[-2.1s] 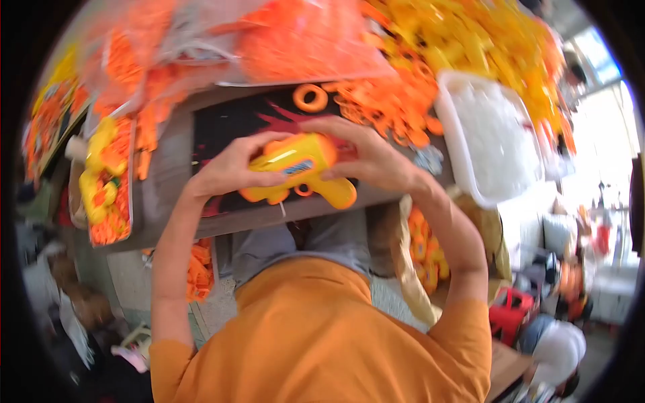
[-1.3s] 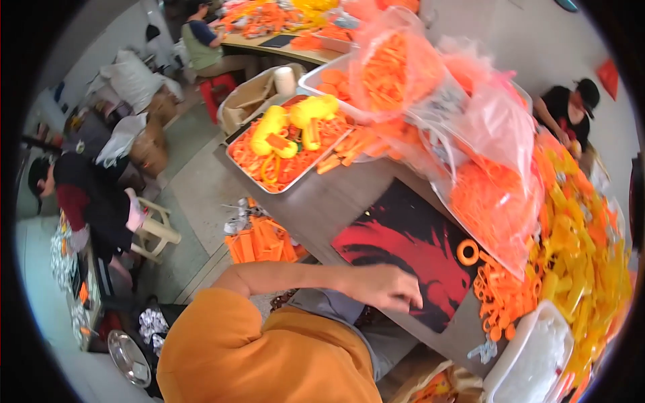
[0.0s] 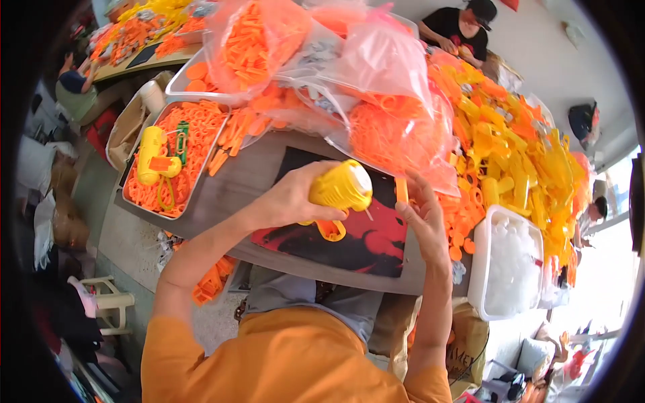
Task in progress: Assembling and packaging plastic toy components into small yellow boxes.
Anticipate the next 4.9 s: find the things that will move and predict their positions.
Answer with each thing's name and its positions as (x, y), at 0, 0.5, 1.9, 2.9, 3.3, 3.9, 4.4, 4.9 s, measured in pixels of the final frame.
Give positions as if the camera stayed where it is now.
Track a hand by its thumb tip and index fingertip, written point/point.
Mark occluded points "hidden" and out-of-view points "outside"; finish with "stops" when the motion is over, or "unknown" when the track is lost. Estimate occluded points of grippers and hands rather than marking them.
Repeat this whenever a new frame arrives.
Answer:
yellow toy bubble gun: (338, 191) (373, 214) (371, 257) (373, 196) (360, 193) (355, 205) (360, 220) (361, 218)
orange nozzle ring: (401, 191) (406, 213) (397, 264) (367, 165) (352, 168) (345, 178) hidden hidden
left hand: (344, 219)/(345, 173) (372, 237)/(376, 198) (361, 277)/(398, 250) (362, 184)/(364, 169) (375, 209)/(350, 173) (355, 224)/(317, 158) (354, 245)/(354, 198) (362, 241)/(363, 195)
right hand: (395, 205)/(405, 171) (399, 221)/(401, 188) (393, 232)/(373, 226) (394, 225)/(391, 228) (374, 229)/(368, 231) (346, 241)/(377, 199) (450, 177)/(457, 176) (480, 181)/(481, 174)

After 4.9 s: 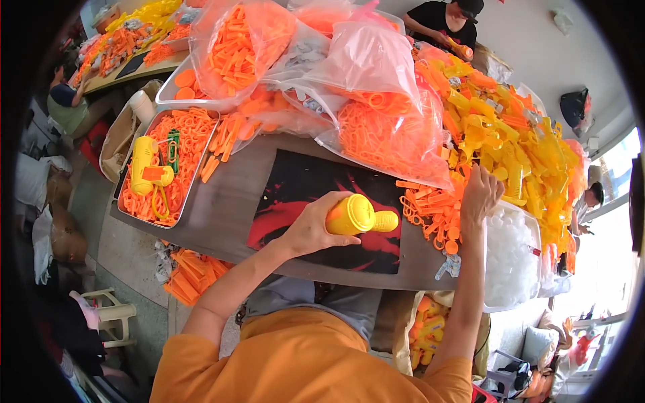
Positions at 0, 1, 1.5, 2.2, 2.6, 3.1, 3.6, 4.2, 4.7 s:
yellow toy bubble gun: (356, 217) (362, 236) (364, 250) (350, 246) (347, 230) (352, 221) (351, 243) (350, 243) (343, 253)
orange domed end cap: hidden (378, 234) (381, 249) (355, 243) (348, 222) (351, 209) (359, 222) (356, 234) (342, 262)
small orange oval cap: hidden hidden hidden (467, 237) (452, 236) (431, 235) (410, 252) (400, 252) hidden
left hand: (358, 239)/(356, 194) (363, 255)/(379, 212) (361, 268)/(381, 231) (346, 266)/(357, 225) (347, 253)/(344, 205) (357, 239)/(348, 191) (360, 252)/(357, 205) (356, 265)/(354, 215) (338, 268)/(356, 226)
right hand: (474, 174)/(475, 167) (368, 250)/(389, 204) (370, 244)/(374, 217) (431, 231)/(434, 226) (455, 238)/(457, 233) (440, 231)/(431, 232) (410, 240)/(387, 223) (395, 216)/(363, 216) (376, 232)/(358, 250)

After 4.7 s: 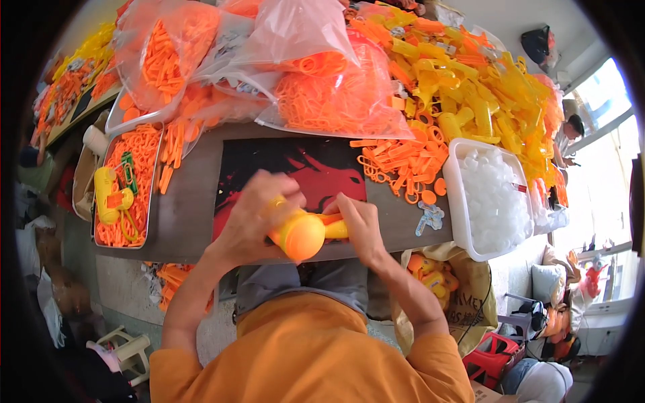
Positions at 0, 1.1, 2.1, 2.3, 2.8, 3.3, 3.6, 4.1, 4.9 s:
yellow toy bubble gun: (302, 230) (319, 211) (302, 200) (300, 202) (277, 205) (310, 199) (307, 203) stops
orange nozzle ring: hidden (314, 175) (298, 177) (300, 182) (325, 186) (349, 190) hidden hidden (338, 191)
orange domed end cap: (304, 239) hidden hidden hidden hidden (279, 200) (287, 200) hidden hidden
small orange oval cap: hidden (368, 246) (320, 258) (309, 266) hidden hidden hidden hidden hidden
left hand: (301, 247)/(302, 198) (332, 205)/(310, 165) (320, 203)/(290, 157) (321, 213)/(290, 163) (316, 214)/(304, 158) (291, 214)/(287, 180) (302, 212)/(296, 182) (293, 192)/(292, 183) (278, 197)/(278, 186)
right hand: (335, 200)/(322, 222) (375, 199)/(363, 181) (314, 210)/(322, 179) (310, 212)/(308, 189) (369, 177)/(370, 172) (348, 148)/(351, 145) (312, 191)/(316, 186) (303, 188)/(305, 186) (413, 214)/(419, 204)

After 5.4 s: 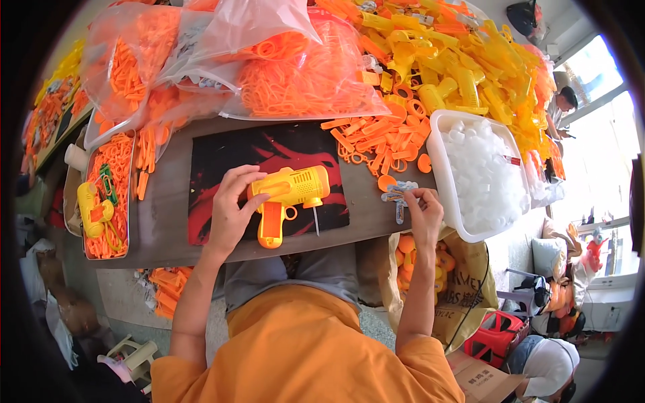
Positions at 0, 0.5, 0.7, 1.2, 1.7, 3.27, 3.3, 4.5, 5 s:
yellow toy bubble gun: (287, 192) (291, 193) (290, 192) (288, 193) (285, 194) (287, 195) (286, 195) (265, 192) (276, 194)
orange domed end cap: hidden hidden hidden hidden hidden hidden hidden (279, 174) (293, 182)
blue printed label plate: (406, 193) (359, 185) (314, 185) (287, 188) (283, 191) (281, 189) (280, 189) hidden hidden
left hand: (265, 192)/(260, 175) (274, 199)/(270, 185) (276, 200)/(272, 185) (275, 199)/(276, 184) (276, 201)/(276, 186) (271, 206)/(280, 190) (271, 207)/(280, 190) (260, 214)/(247, 170) (272, 211)/(265, 174)
right hand: (406, 194)/(409, 194) (373, 189)/(378, 193) (326, 184)/(334, 185) (305, 188)/(311, 179) (302, 189)/(296, 166) (291, 185)/(290, 165) (290, 185)/(289, 167) (381, 165)/(382, 162) (347, 160)/(348, 156)

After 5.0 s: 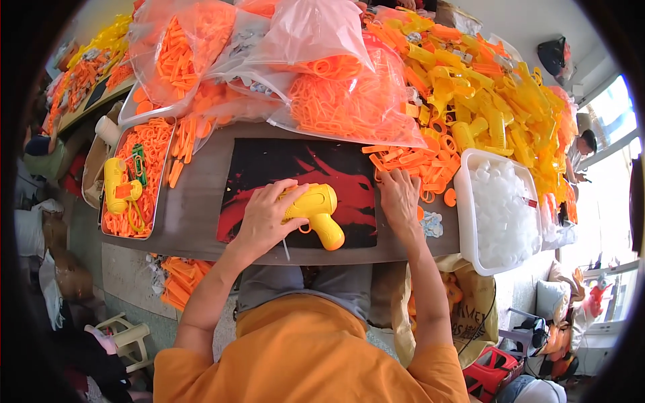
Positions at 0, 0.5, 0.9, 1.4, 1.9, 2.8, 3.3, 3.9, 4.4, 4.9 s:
yellow toy bubble gun: (312, 207) (318, 204) (323, 203) (310, 207) (321, 202) (329, 203) (330, 204) (329, 205) (331, 204) (334, 210)
orange domed end cap: (331, 198) (337, 195) (339, 195) (341, 196) (344, 196) (349, 194) hidden hidden hidden hidden
orange oblong trim piece: hidden (388, 181) (340, 186) (305, 189) (320, 195) (326, 196) hidden hidden hidden hidden
blue printed label plate: hidden hidden hidden hidden (426, 223) (371, 192) (357, 194) (331, 196) (325, 197) (332, 201)
left hand: (305, 222)/(306, 187) (310, 219)/(312, 183) (313, 181)/(315, 173) (315, 197)/(314, 181) (316, 199)/(315, 181) (324, 204)/(317, 195) (326, 204)/(324, 191) (320, 204)/(318, 192) (320, 207)/(320, 188) (320, 212)/(321, 206)
right hand: (380, 185)/(381, 181) (387, 186)/(392, 181) (342, 193)/(345, 188) (322, 191)/(322, 188) (424, 225)/(429, 222) (386, 193)/(386, 199) (368, 190)/(372, 196) (347, 193)/(353, 196) (339, 212)/(329, 194) (338, 200)/(338, 184)

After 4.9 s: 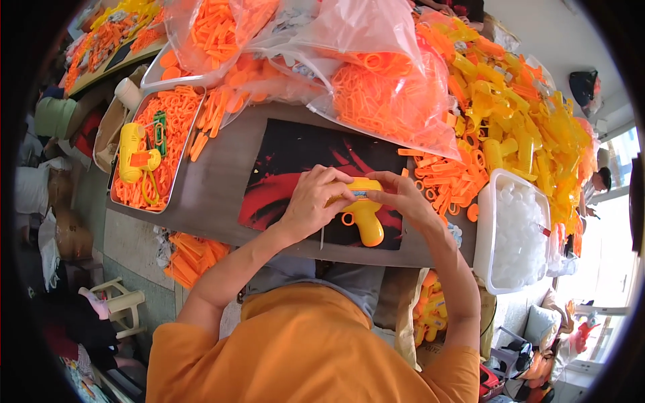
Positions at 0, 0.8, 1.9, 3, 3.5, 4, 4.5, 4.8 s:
yellow toy bubble gun: (135, 153) (135, 153) (170, 166) (351, 184) (346, 174) (345, 174) (343, 176) (352, 240)
orange nozzle ring: hidden hidden (469, 136) (375, 175) (368, 163) (368, 161) (365, 163) (376, 242)
left hand: (347, 203)/(348, 197) (119, 164)/(118, 154) (160, 163)/(143, 137) (360, 213)/(358, 161) (360, 204)/(353, 134) (358, 200)/(354, 133) (357, 203)/(362, 138) (351, 252)/(376, 217)
right hand: (366, 193)/(366, 175) (437, 302)/(433, 285) (476, 142)/(477, 135) (377, 199)/(372, 146) (366, 166)/(365, 149) (357, 161)/(370, 156) (353, 168)/(368, 155) (354, 200)/(345, 199)

